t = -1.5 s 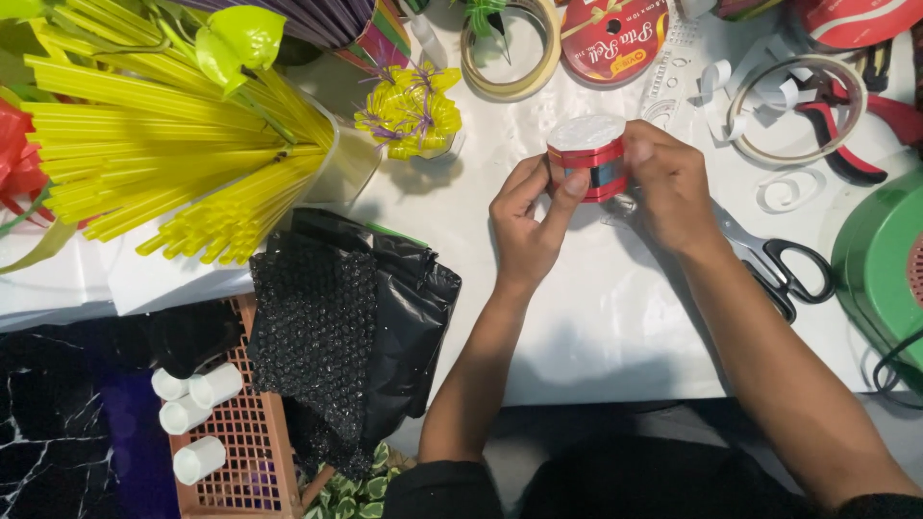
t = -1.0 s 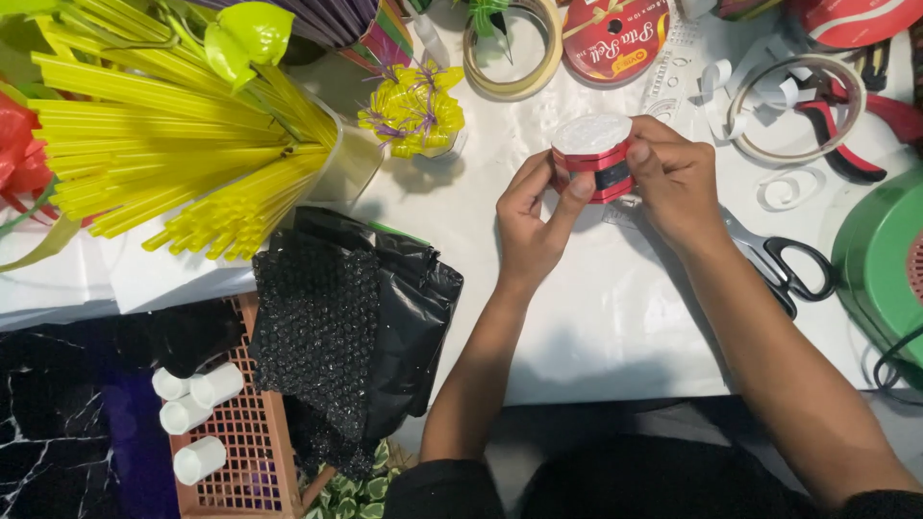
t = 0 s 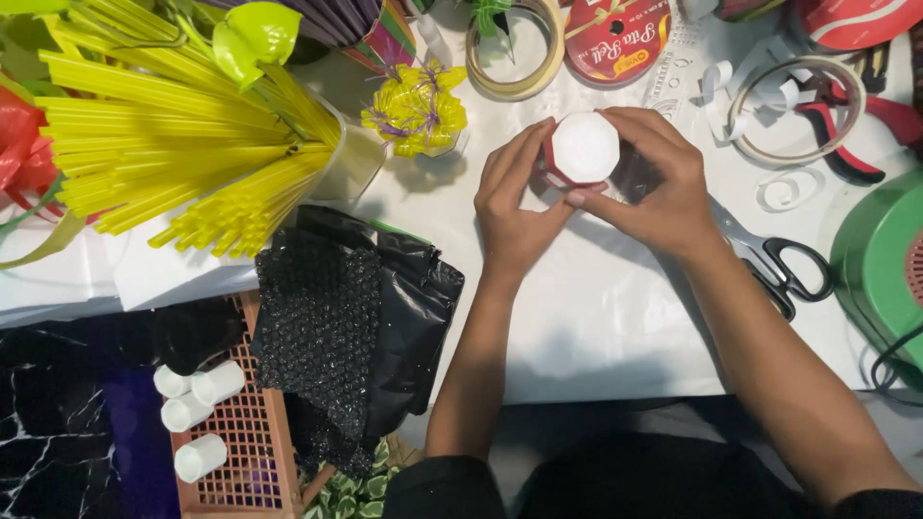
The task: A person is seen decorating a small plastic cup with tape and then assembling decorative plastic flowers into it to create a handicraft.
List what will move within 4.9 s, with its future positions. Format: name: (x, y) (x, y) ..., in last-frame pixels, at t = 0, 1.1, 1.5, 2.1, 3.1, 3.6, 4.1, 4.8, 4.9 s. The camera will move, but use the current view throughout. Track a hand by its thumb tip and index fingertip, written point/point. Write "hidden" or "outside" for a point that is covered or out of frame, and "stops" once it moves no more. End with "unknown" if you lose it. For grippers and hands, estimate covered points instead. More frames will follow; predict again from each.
small cup with red tape bands: (583, 151) (599, 159) (580, 150) (576, 151) (578, 152) (565, 148) (537, 151) (575, 156) (583, 157)
green plastic flower bunch: (492, 16) (492, 16) (492, 16) (492, 16) (492, 16) (492, 16) (495, 9) (645, 70) (644, 79)
left hand: (595, 182)/(547, 119) (607, 195)/(572, 131) (583, 175)/(580, 176) (579, 183)/(578, 172) (585, 186)/(579, 147) (580, 192)/(535, 127) (545, 174)/(505, 133) (594, 176)/(544, 142) (601, 178)/(552, 142)
right hand: (567, 190)/(598, 113) (598, 166)/(629, 102) (611, 152)/(612, 115) (601, 160)/(600, 130) (602, 164)/(602, 131) (640, 139)/(614, 89) (520, 42)/(537, 36) (612, 104)/(627, 102) (621, 109)/(641, 117)

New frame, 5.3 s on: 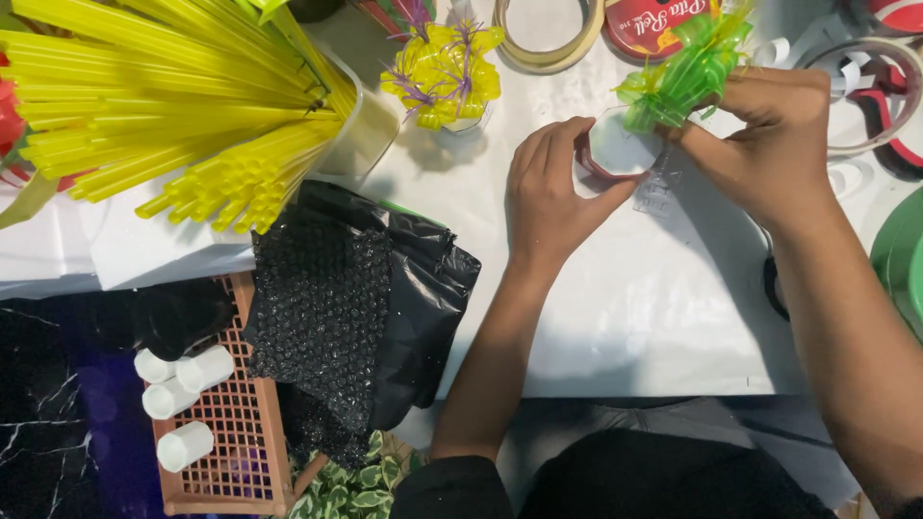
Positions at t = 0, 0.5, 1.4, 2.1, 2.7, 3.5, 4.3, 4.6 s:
green plastic flower bunch: (684, 76) (663, 100) (643, 116) (644, 113) (674, 102) (648, 109) (641, 115) (622, 66)
left hand: (641, 169)/(589, 128) (644, 169)/(590, 128) (644, 169)/(591, 128) (641, 169)/(590, 126) (642, 169)/(588, 127) (641, 168)/(588, 130) (635, 171)/(588, 127) (634, 163)/(576, 111)
right hand: (665, 105)/(674, 111) (656, 114)/(672, 133) (639, 128)/(649, 132) (648, 124)/(649, 132) (664, 117)/(668, 123) (654, 118)/(662, 139) (648, 143)/(637, 113) (667, 112)/(640, 91)

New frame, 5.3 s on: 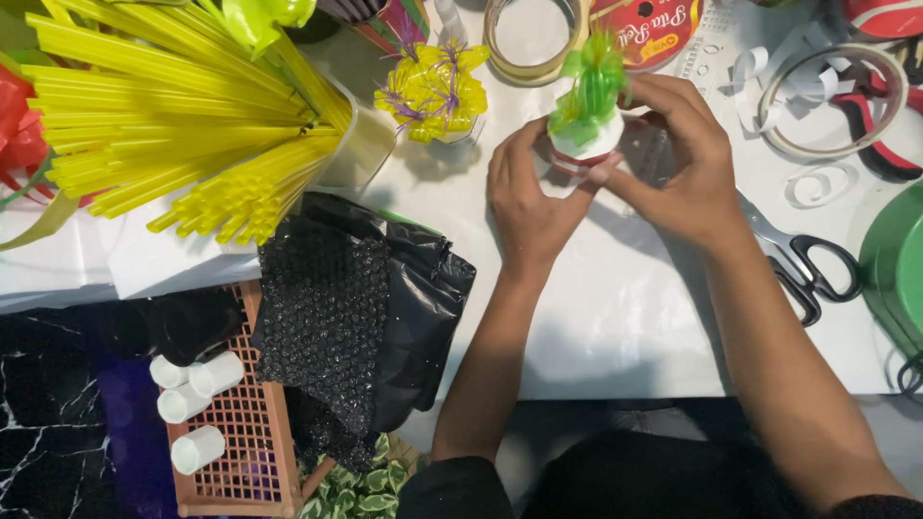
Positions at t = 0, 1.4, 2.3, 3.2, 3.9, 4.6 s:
small cup with red tape bands: (586, 143) (618, 121) (646, 131) (673, 134) (660, 142) (664, 139)
green plastic flower bunch: (591, 84) (617, 37) (635, 39) (670, 38) stops
silver-taped cup of yellow and purple flowers: (436, 97) (436, 97) (436, 97) (541, 120) (550, 120) (538, 130)
left hand: (616, 164)/(543, 122) (613, 168)/(552, 103) (533, 150)/(493, 180) (552, 171)/(548, 134) (542, 168)/(562, 117) (589, 173)/(567, 126)
right hand: (593, 163)/(621, 79) (629, 145)/(643, 76) (693, 110)/(638, 91) (721, 125)/(671, 109) (720, 98)/(641, 88) (730, 105)/(655, 91)

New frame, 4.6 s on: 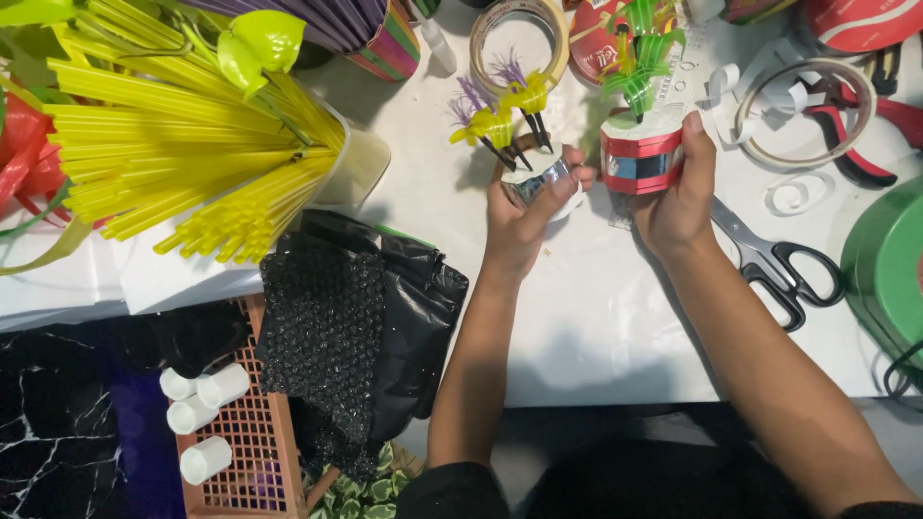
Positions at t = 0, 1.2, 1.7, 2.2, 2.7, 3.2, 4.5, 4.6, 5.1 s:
small cup with red tape bands: (642, 151) (623, 160) (613, 162) stops
green plastic flower bunch: (639, 61) (610, 72) (598, 77) stops
left hand: (572, 185)/(551, 140) (492, 175)/(535, 170) (475, 150)/(525, 158) (484, 169)/(522, 136) (484, 177)/(517, 145) (481, 174)/(521, 148) (482, 167)/(543, 161) (482, 167)/(544, 162) (484, 172)/(532, 162)
right hand: (701, 118)/(632, 105) (669, 123)/(601, 141) (659, 119)/(593, 147) (667, 112)/(598, 119) (659, 119)/(603, 136) (655, 137)/(607, 144) (655, 135)/(603, 142) (655, 132)/(601, 139) (656, 121)/(597, 137)

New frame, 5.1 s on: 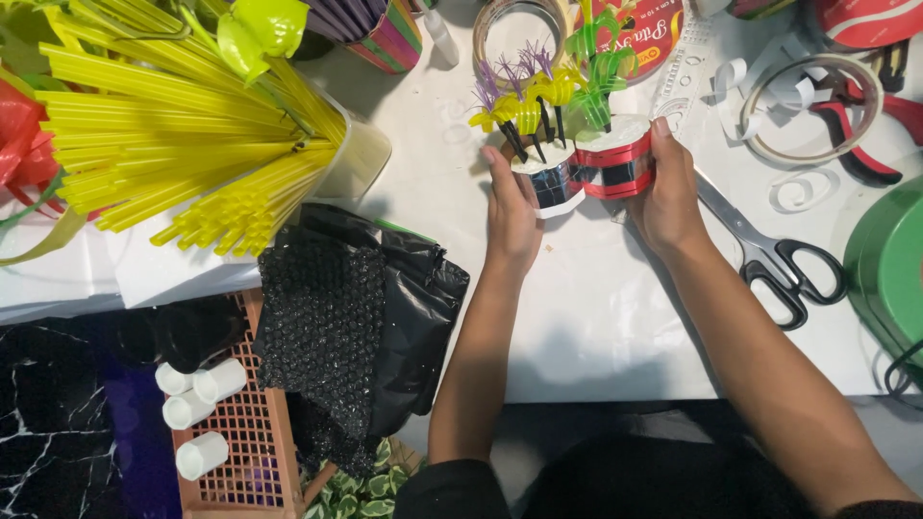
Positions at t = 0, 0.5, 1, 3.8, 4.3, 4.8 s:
small cup with red tape bands: (613, 157) (614, 156) (604, 156) (489, 130) stops
green plastic flower bunch: (596, 71) (597, 72) (591, 72) (472, 94) stops
silver-taped cup of yellow and purple flowers: (538, 136) (538, 135) (525, 131) (399, 176) (395, 219) (570, 203)
left hand: (485, 166)/(534, 157) (486, 172)/(516, 149) (578, 183)/(530, 127) (464, 160)/(416, 155) (465, 197)/(422, 183) (563, 202)/(578, 182)
right hand: (660, 116)/(600, 131) (660, 124)/(602, 130) (614, 165)/(601, 112) unknown

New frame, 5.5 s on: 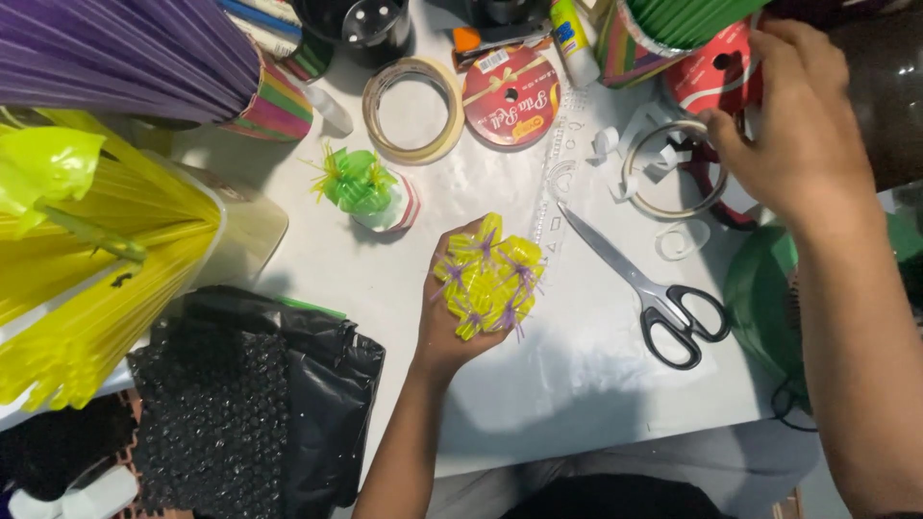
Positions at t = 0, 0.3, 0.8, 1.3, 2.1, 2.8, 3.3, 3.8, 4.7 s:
silver-taped cup of yellow and purple flowers: (489, 277) (487, 280) (485, 277) (486, 283) (486, 270) (468, 266) (473, 249) stops
red spool of silver ribbon with white wave stripe: (717, 69) (714, 68) (785, 44) (709, 315) (627, 348) (618, 365) (637, 362) (594, 380) (547, 387)
left hand: (520, 311)/(489, 225) (534, 299)/(478, 216) (540, 306)/(471, 216) (519, 325)/(455, 224) (494, 312)/(493, 260) (493, 305)/(494, 274) (517, 282)/(448, 244) (578, 399)/(575, 362) (563, 388)/(534, 363)
right hand: (715, 112)/(749, 30) (665, 107)/outside (727, 87)/outside (718, 346)/(795, 264) (661, 360)/(662, 299) (626, 399)/(673, 327) (651, 389)/(695, 322) (650, 350)/(602, 311) (613, 354)/(626, 348)

